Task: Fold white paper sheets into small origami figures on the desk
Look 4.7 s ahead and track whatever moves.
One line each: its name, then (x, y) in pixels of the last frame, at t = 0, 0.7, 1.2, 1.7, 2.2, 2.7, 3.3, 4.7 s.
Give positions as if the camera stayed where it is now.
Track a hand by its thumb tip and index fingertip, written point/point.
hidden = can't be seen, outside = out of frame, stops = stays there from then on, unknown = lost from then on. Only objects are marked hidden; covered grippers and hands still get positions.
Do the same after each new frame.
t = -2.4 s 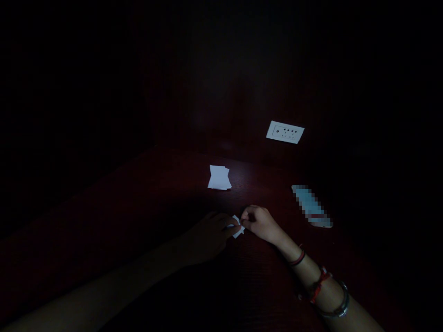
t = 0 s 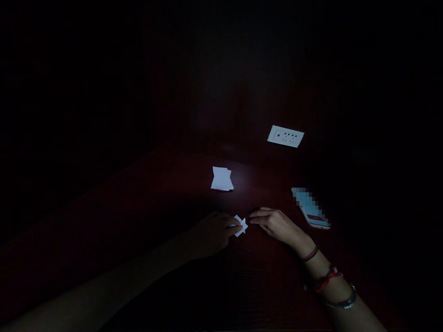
left hand: (229, 238)/(246, 231) (232, 241)/(242, 219) (230, 240)/(239, 233) (229, 234)/(236, 224) (231, 231)/(234, 223) (237, 236)/(243, 224) stops
right hand: (259, 224)/(248, 225) (254, 231)/(241, 229) (248, 220)/(242, 213) (247, 219)/(242, 213) (246, 225)/(247, 216) (245, 224)/(243, 221) (249, 224)/(245, 224) (249, 224)/(246, 226)

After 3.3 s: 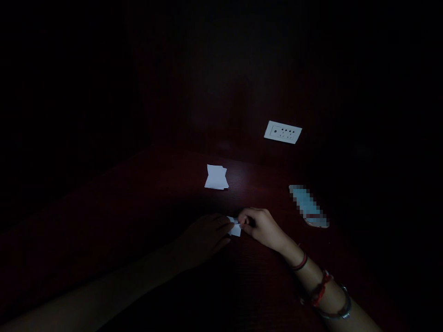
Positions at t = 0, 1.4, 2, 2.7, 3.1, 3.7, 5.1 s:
left hand: (229, 239)/(237, 227) (228, 237)/(239, 229) (227, 239)/(237, 231) (227, 237)/(240, 227) (227, 237)/(239, 229) (225, 239)/(240, 231) (225, 241)/(244, 233)
right hand: (244, 225)/(240, 225) (244, 225)/(241, 228) (246, 231)/(243, 233) (253, 233)/(244, 233) (252, 232)/(241, 231) (245, 226)/(240, 229) (244, 219)/(243, 223)

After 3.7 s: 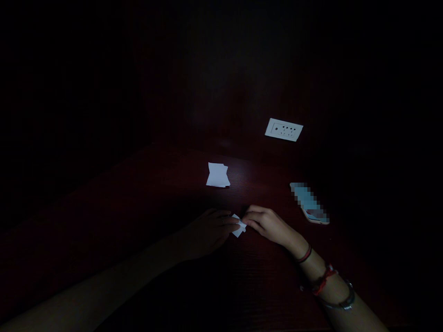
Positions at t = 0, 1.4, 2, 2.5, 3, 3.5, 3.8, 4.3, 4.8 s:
left hand: (227, 235)/(242, 227) (227, 237)/(246, 229) (228, 237)/(246, 229) (227, 238)/(246, 230) (225, 232)/(243, 217) (232, 230)/(231, 218) (231, 231)/(230, 221) (229, 229)/(231, 210) (232, 225)/(232, 223)
right hand: (248, 223)/(242, 225) (246, 216)/(245, 220) (248, 216)/(248, 217) (250, 226)/(240, 226) (249, 225)/(240, 220) (242, 230)/(240, 215) (242, 232)/(240, 216) (240, 234)/(237, 215) (240, 225)/(239, 227)

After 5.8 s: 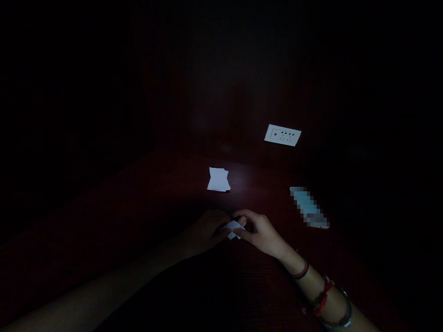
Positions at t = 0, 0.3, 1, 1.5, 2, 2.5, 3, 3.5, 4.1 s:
small folded white paper origami: (234, 230) (234, 226) (232, 239) (232, 239) (232, 242) (235, 239) (232, 238) (233, 239) (232, 235)
left hand: (231, 230)/(234, 226) (230, 226)/(232, 225) (216, 249)/(232, 243) (213, 255)/(231, 245) (215, 254)/(231, 246) (222, 248)/(233, 243) (217, 250)/(231, 239) (217, 250)/(230, 241) (225, 248)/(230, 236)
right hand: (237, 231)/(233, 218) (240, 227)/(237, 228) (250, 246)/(237, 247) (258, 246)/(236, 248) (243, 228)/(236, 220) (238, 235)/(236, 230) (239, 239)/(229, 240) (241, 235)/(233, 229) (242, 248)/(234, 235)

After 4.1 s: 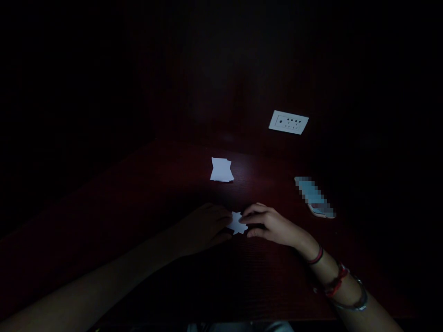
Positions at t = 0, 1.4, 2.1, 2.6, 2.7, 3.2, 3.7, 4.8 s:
left hand: (231, 236)/(235, 224) (235, 225)/(237, 227) (233, 222)/(234, 223) (234, 229)/(236, 229) (233, 230)/(236, 230) (231, 227)/(233, 228) stops
right hand: (248, 236)/(239, 224) (244, 231)/(241, 231) (245, 223)/(243, 229) (245, 232)/(241, 236) (245, 233)/(240, 238) (241, 228)/(241, 233) (244, 228)/(241, 231) (243, 235)/(237, 235)

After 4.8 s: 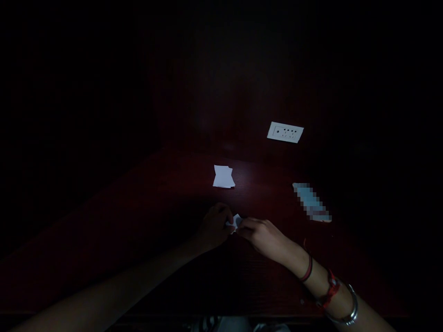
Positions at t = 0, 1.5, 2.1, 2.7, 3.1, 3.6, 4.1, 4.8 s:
left hand: (231, 227)/(232, 223) (230, 225)/(240, 219) (227, 229)/(240, 226) (224, 229)/(239, 226) (223, 232)/(239, 230) (224, 234)/(239, 231) (224, 235)/(240, 230) (221, 236)/(240, 231)
right hand: (243, 236)/(237, 237) (250, 225)/(239, 222) (248, 232)/(241, 228) (248, 234)/(242, 230) (246, 228)/(244, 228) (239, 221)/(240, 224) (238, 221)/(238, 224) (239, 219)/(236, 221)

